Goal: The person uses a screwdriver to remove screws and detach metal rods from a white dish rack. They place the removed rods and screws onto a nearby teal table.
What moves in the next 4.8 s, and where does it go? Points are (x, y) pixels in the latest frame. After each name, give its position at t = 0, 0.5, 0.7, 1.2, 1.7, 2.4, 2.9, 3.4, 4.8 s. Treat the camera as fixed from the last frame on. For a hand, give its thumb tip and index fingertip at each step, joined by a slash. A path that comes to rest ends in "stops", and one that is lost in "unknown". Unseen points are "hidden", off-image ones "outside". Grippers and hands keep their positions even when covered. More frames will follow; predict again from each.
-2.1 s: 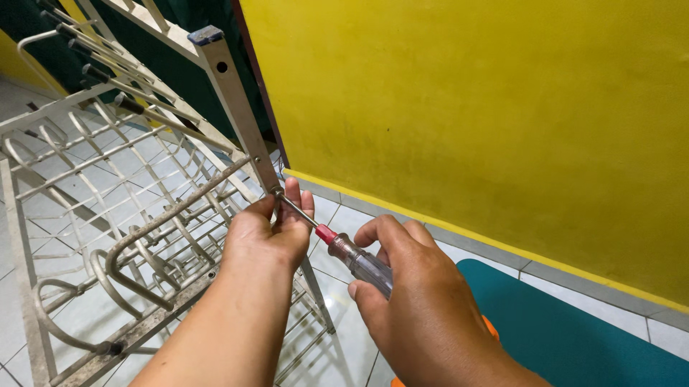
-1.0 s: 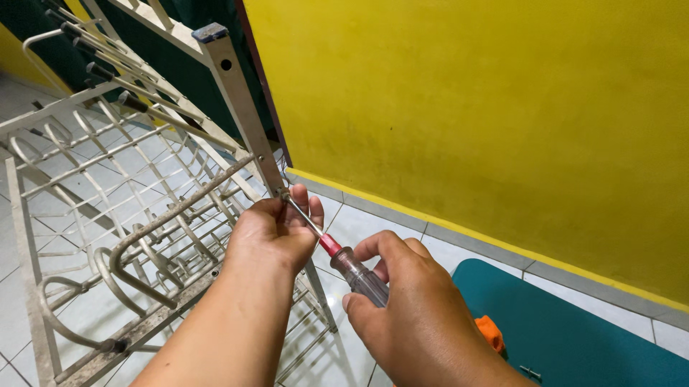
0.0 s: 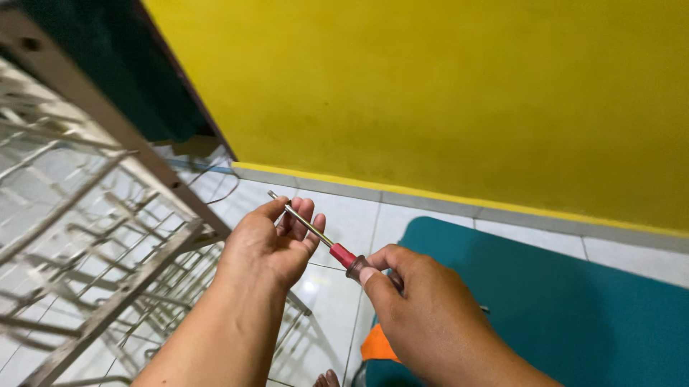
red-collared screwdriver with clear handle: (351, 261) (463, 304) (502, 314) (524, 332) (518, 339) (522, 339) (531, 346) (456, 303) (264, 206)
small silver screw: (276, 198) (402, 233) (438, 249) (468, 291) (470, 297) (479, 296) (487, 307) (487, 307) hidden
left hand: (282, 203)/(289, 205) (399, 239)/(408, 241) (439, 254)/(445, 257) (467, 295)/(475, 295) (474, 301)/(485, 305) (486, 296)/(493, 304) (481, 295)/(479, 299) (405, 251)/(407, 247) (103, 37)/(125, 44)
right hand: (366, 278)/(369, 290) (475, 318)/(473, 334) (506, 318)/(507, 341) (528, 338)/(534, 360) (523, 345)/(526, 364) (529, 350)/(531, 363) (538, 356)/(542, 369) (461, 318)/(466, 323) (271, 259)/(281, 249)

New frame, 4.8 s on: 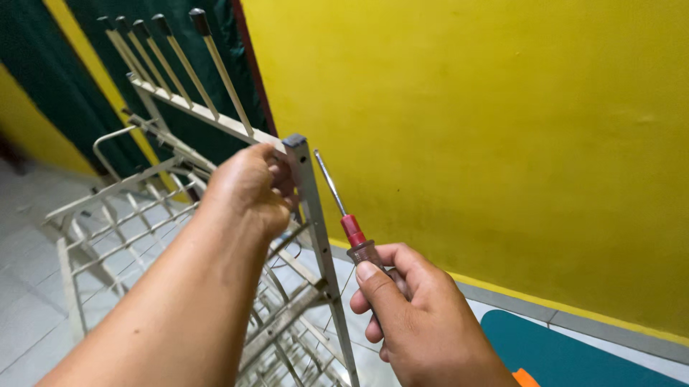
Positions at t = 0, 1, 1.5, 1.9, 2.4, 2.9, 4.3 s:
red-collared screwdriver with clear handle: (357, 241) (339, 221) (333, 224) (310, 210) (245, 209) (156, 194) (152, 116)
white metal rod with six black-tipped prongs: (199, 112) (190, 130) (198, 133) (228, 136) (243, 127) (231, 118) (240, 155)
left hand: (280, 145)/(288, 149) (323, 165)/(322, 169) (317, 161)/(328, 161) (303, 139)/(314, 144) (259, 131)/(278, 139) (166, 115)/(187, 119) (149, 111)/(153, 83)
right hand: (362, 271)/(361, 273) (334, 249)/(336, 248) (328, 249)/(330, 248) (302, 235)/(308, 237) (225, 228)/(242, 231) (122, 196)/(152, 202) (143, 128)/(158, 111)

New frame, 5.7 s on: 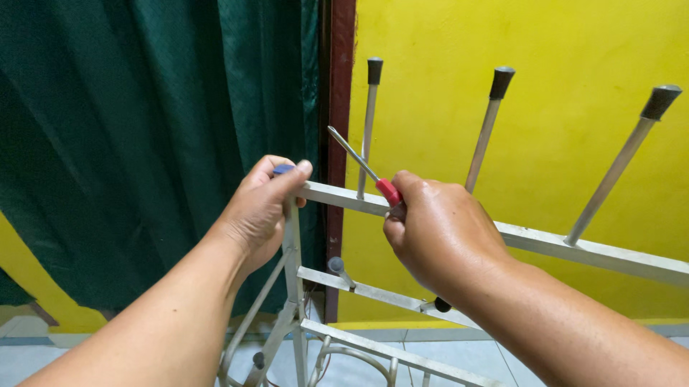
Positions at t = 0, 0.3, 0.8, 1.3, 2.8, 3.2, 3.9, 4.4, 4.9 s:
red-collared screwdriver with clear handle: (396, 201) (387, 207) (388, 214) (404, 227) outside outside outside outside outside
white metal rod with six black-tipped prongs: (538, 242) (544, 248) (553, 255) (581, 266) outside outside outside outside outside
left hand: (303, 166)/(301, 175) (282, 146)/(294, 182) (236, 162)/(263, 186) (310, 200)/(336, 217) (404, 200)/(419, 201) (448, 196)/(453, 207) outside outside outside
right hand: (393, 219)/(399, 206) (381, 222)/(388, 205) (381, 226)/(388, 214) (394, 241)/(403, 228) outside outside outside outside outside

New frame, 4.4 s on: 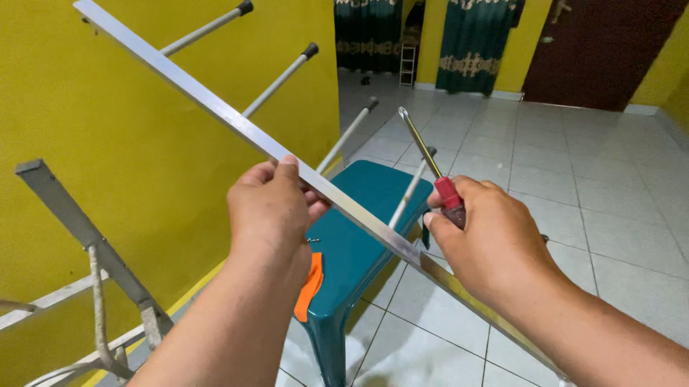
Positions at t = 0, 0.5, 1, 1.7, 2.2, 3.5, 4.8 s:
red-collared screwdriver with clear handle: (453, 205) (428, 179) (392, 184) (369, 185) (370, 202) (377, 219) (302, 221)
white metal rod with six black-tipped prongs: (355, 212) (322, 181) (317, 190) (325, 195) (331, 214) (342, 228) (313, 221)
left hand: (287, 159)/(302, 169) (275, 157)/(279, 166) (278, 176)/(283, 181) (335, 188)/(332, 195) (345, 201)/(343, 208) (351, 210)/(343, 223) (268, 211)/(271, 214)
right hand: (426, 220)/(433, 210) (419, 194)/(417, 189) (393, 193)/(388, 191) (368, 190)/(366, 187) (371, 205)/(366, 202) (381, 222)/(375, 220) (306, 230)/(305, 229)

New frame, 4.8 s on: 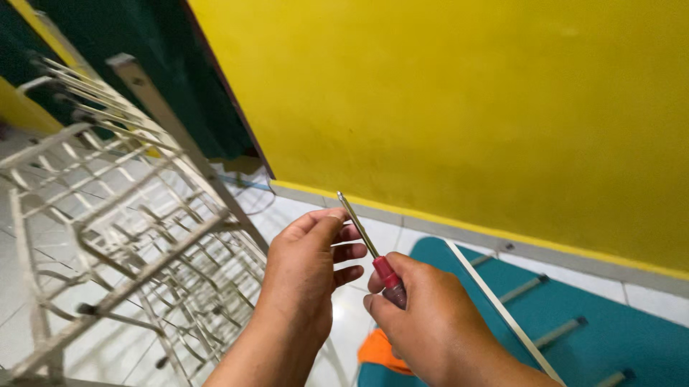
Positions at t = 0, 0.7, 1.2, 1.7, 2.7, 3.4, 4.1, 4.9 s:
red-collared screwdriver with clear handle: (391, 282) (210, 225) (166, 189) (188, 180) (191, 215) (190, 207) (169, 191) (164, 194)
white metal rod with six black-tipped prongs: (118, 120) (118, 120) (118, 120) (118, 120) (105, 124) (103, 117) (116, 115) (97, 115)
left hand: (338, 212)/(345, 220) (150, 170)/(161, 164) (145, 177)/(158, 172) (205, 184)/(222, 188) (256, 182)/(261, 187) (266, 185)/(263, 186) (261, 172)/(259, 174) (240, 168)/(239, 175)
right hand: (367, 300)/(378, 296) (167, 245)/(193, 238) (120, 207)/(152, 198) (160, 195)/(187, 185) (169, 225)/(226, 174) (167, 223)/(224, 174) (147, 206)/(203, 153) (142, 211)/(199, 156)

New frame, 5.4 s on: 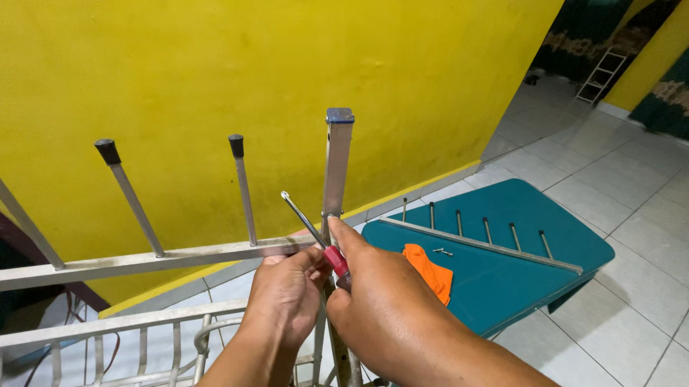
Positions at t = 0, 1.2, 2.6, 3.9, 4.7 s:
red-collared screwdriver with clear handle: (341, 271) (343, 271) (334, 250) (435, 353) outside
white metal rod with six black-tipped prongs: (70, 272) (85, 270) (33, 252) hidden hidden
left hand: (316, 249)/(308, 232) (322, 246)/(309, 234) (277, 227)/(286, 241) (310, 201)/(329, 255) (544, 259)/(551, 298)
right hand: (345, 301)/(338, 222) (348, 300)/(341, 222) (309, 270)/(320, 254) (325, 372)/(331, 342) outside

